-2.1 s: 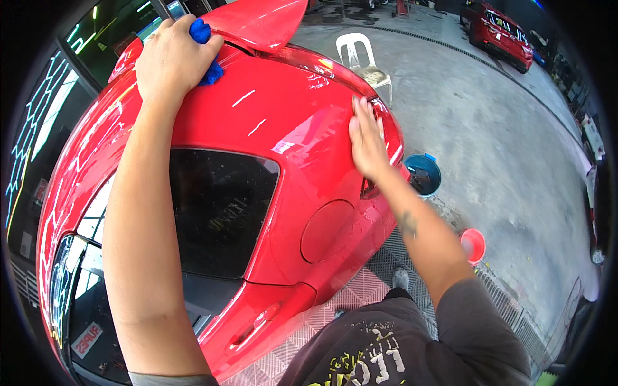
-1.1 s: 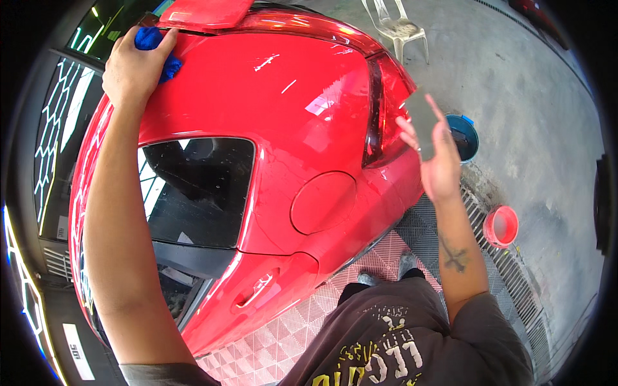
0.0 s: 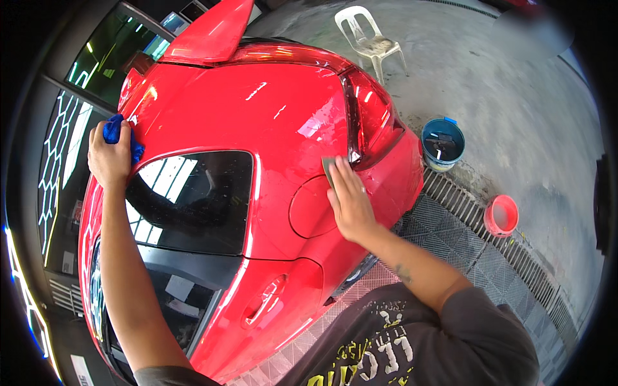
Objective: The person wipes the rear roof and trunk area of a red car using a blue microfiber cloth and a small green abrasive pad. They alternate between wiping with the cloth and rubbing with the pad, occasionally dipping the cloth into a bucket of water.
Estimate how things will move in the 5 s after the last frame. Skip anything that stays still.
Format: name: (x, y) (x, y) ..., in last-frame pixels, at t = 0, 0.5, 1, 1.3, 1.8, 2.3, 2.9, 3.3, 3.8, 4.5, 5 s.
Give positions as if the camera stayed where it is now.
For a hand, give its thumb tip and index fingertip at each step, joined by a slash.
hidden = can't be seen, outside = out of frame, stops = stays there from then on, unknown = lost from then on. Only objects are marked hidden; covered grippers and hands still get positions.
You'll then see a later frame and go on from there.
blue microfiber cloth: (120, 135) (124, 130) (126, 131) (122, 134) (117, 137) (127, 130) (140, 135) (145, 136) (140, 124) (131, 130) (145, 141)
small green abrasive pad: (330, 171) (333, 172) (346, 157) (348, 165) (290, 176) (295, 199) (287, 183) (282, 173) (274, 157) (273, 162) (268, 241)
left hand: (122, 119)/(108, 123) (127, 117)/(108, 114) (128, 119)/(110, 118) (125, 120)/(107, 121) (124, 122)/(106, 124) (131, 118)/(111, 115) (126, 124)/(117, 119) (128, 122)/(118, 116) (130, 117)/(119, 113) (123, 125)/(112, 117) (126, 122)/(116, 118)
right hand: (330, 192)/(334, 164) (329, 193)/(335, 165) (353, 180)/(349, 149) (358, 193)/(340, 177) (319, 185)/(293, 192) (301, 231)/(286, 204) (274, 193)/(280, 158) (275, 197)/(279, 162) (274, 195)/(273, 158) (280, 189)/(269, 155) (279, 271)/(259, 247)

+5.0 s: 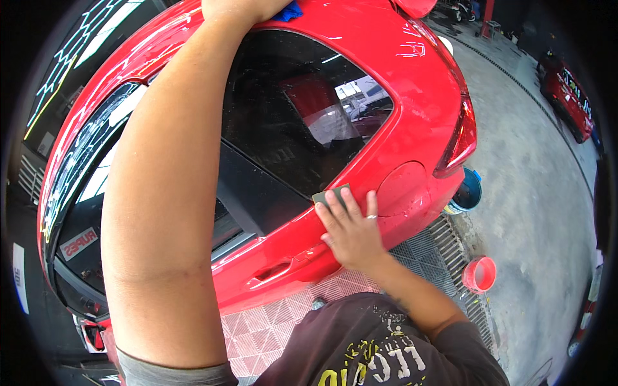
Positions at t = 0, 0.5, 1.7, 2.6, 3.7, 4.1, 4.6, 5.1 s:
blue microfiber cloth: (288, 11) (283, 15) hidden hidden hidden hidden hidden (266, 19)
small green abrasive pad: (331, 198) (355, 164) (383, 170) (368, 190) (371, 189) (379, 180) (371, 183) (391, 147)
right hand: (324, 235)/(321, 201) (352, 204)/(353, 167) (372, 158)/(390, 158) (339, 188)/(362, 188) (342, 184)/(369, 187) (351, 171)/(377, 176) (343, 179)/(367, 180) (364, 138)/(389, 146)

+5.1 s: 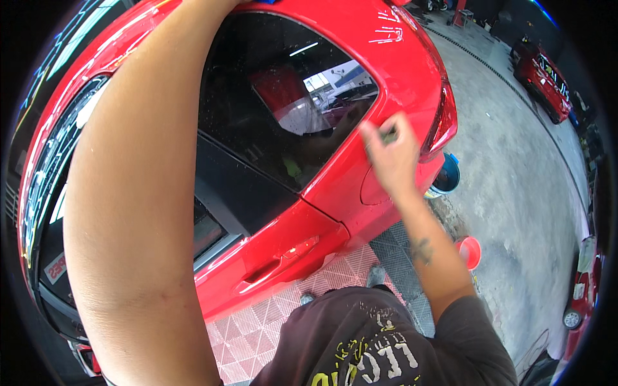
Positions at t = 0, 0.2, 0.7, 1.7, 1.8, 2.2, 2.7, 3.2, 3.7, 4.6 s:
blue microfiber cloth: (267, 2) outside outside (353, 130) (332, 116) (255, 68) (261, 67) (242, 70) (239, 70) (258, 72)
small green abrasive pad: (387, 135) (394, 126) (428, 100) (362, 145) (342, 182) (348, 195) (344, 193) (328, 191) (376, 216) (362, 173)
left hand: outside outside outside (364, 114)/(357, 109) (342, 102)/(335, 99) (274, 75)/(269, 50) (280, 76)/(274, 49) (265, 77)/(261, 52) (253, 78)/(254, 49) (275, 76)/(269, 49)
right hand: (360, 126)/(385, 134) (365, 121)/(389, 128) (424, 89)/(433, 94) (352, 182)/(361, 148) (334, 219)/(332, 192) (340, 229)/(333, 207) (338, 224)/(328, 201) (325, 229)/(317, 206) (374, 239)/(377, 215) (332, 198)/(355, 171)

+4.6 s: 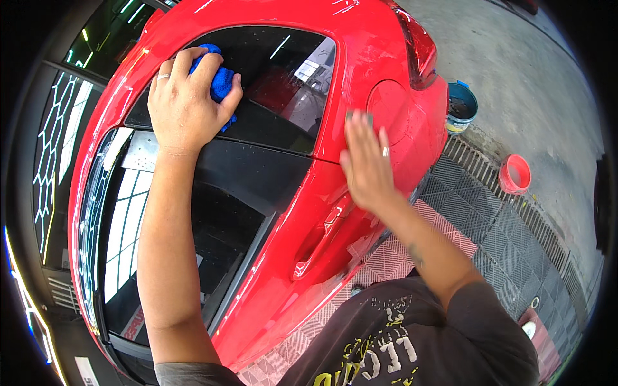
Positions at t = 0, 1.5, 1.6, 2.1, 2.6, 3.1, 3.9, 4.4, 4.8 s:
small green abrasive pad: (358, 121) (348, 101) (344, 118) (366, 98) hidden hidden (392, 113) (406, 93) (394, 88)
right hand: (343, 155)/(351, 121) (334, 129)/(346, 95) (332, 149)/(340, 114) (349, 134)/(364, 104) (374, 79)/(392, 73) (393, 83)/(407, 79) (379, 135)/(392, 115) (390, 111)/(404, 96) (375, 117)/(390, 96)

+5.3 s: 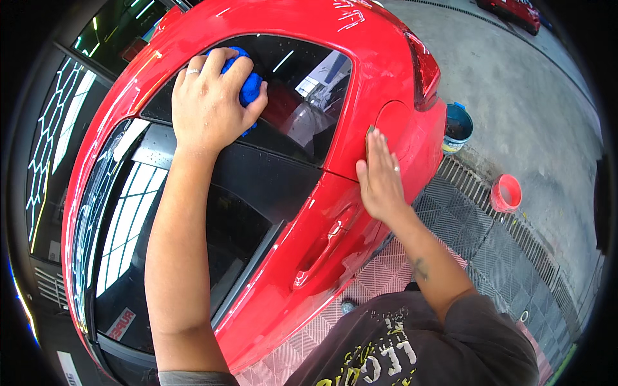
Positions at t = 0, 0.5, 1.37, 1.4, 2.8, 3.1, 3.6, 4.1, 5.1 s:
blue microfiber cloth: (246, 83) (245, 85) (243, 86) (242, 86) (237, 86) (240, 84) (242, 83) (242, 84) (316, 46)
small green abrasive pad: (372, 134) (388, 107) (383, 151) (383, 158) (382, 135) (393, 115) (402, 143) (409, 171) (376, 139)
left hand: (257, 83)/(244, 66) (256, 83)/(243, 66) (254, 87)/(241, 70) (254, 86)/(241, 69) (252, 85)/(239, 67) (253, 83)/(240, 66) (256, 83)/(244, 66) (257, 84)/(244, 65) (330, 38)/(317, 30)
right hand: (361, 153)/(377, 127) (383, 120)/(396, 104) (370, 171)/(379, 146) (371, 168)/(382, 144) (367, 163)/(374, 132) (369, 139)/(381, 114) (417, 124)/(412, 108) (416, 170)/(409, 158) (376, 169)/(388, 137)

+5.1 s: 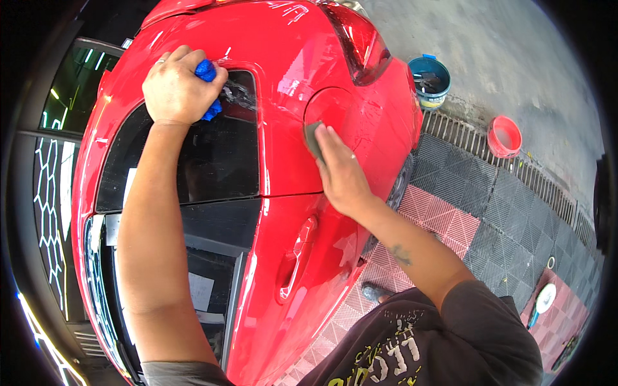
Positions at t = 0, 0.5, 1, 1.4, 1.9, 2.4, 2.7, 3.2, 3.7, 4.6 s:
blue microfiber cloth: (207, 79) (213, 82) (219, 72) (217, 75) (219, 74) (217, 73) (218, 74) (215, 77) (217, 75) (222, 74)
small green abrasive pad: (314, 140) (300, 164) (339, 98) (338, 135) (347, 120) (347, 143) (355, 136) (350, 122) (338, 134) hidden
left hand: (216, 64)/(201, 62) (218, 65)/(203, 65) (223, 62)/(208, 58) (222, 64)/(207, 59) (223, 62)/(208, 57) (222, 63)/(208, 56) (222, 64)/(207, 58) (221, 63)/(206, 59) (221, 64)/(207, 58) (225, 61)/(210, 52)
right hand: (325, 170)/(325, 134) (302, 179)/(309, 142) (330, 120)/(345, 101) (331, 156)/(346, 133) (340, 140)/(356, 122) (341, 158)/(358, 134) (351, 152)/(360, 125) (352, 145)/(357, 114) (331, 156)/(346, 129) (363, 122)/(372, 100)

